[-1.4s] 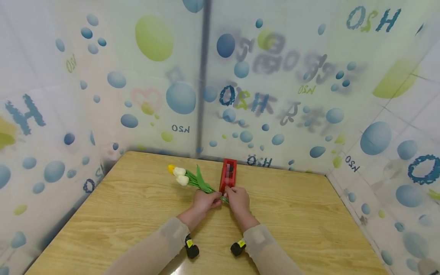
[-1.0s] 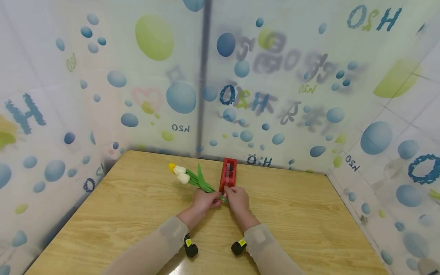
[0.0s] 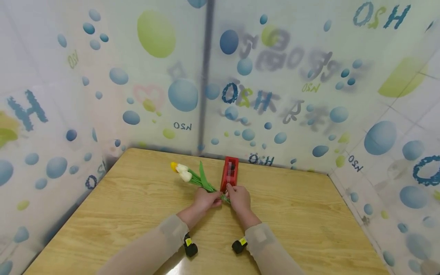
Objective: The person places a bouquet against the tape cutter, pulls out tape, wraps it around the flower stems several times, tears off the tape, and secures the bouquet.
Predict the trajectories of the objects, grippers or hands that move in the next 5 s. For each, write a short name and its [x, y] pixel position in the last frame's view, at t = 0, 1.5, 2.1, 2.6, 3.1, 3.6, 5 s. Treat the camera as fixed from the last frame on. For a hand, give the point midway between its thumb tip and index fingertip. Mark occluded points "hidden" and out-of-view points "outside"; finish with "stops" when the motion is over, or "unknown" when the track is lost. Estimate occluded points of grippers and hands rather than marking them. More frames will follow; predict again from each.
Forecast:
bouquet of tulips: [207, 186] [207, 187] [207, 187] [207, 187] [208, 187] [208, 187] [214, 177]
left hand: [217, 194] [216, 194] [216, 195] [217, 195] [216, 196] [217, 196] [221, 183]

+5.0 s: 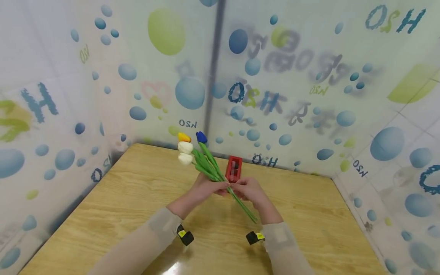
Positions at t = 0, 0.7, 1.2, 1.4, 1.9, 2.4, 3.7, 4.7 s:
bouquet of tulips: [217, 176] [215, 173] [216, 175] [217, 175] [237, 158] [238, 155] [234, 154] [239, 156]
left hand: [225, 182] [220, 179] [222, 182] [222, 182] [217, 171] [235, 194] stops
right hand: [229, 188] [226, 187] [222, 193] [223, 193] [235, 180] [235, 178] [231, 177] [237, 177]

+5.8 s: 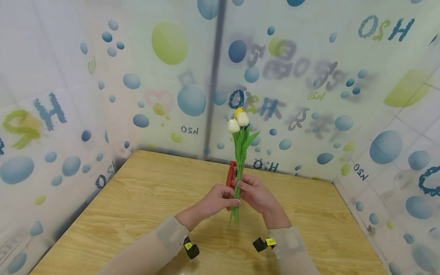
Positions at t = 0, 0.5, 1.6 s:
bouquet of tulips: [240, 161] [241, 162] [208, 181]
left hand: [235, 203] [234, 202] [197, 206]
right hand: [231, 184] [232, 183] [240, 182]

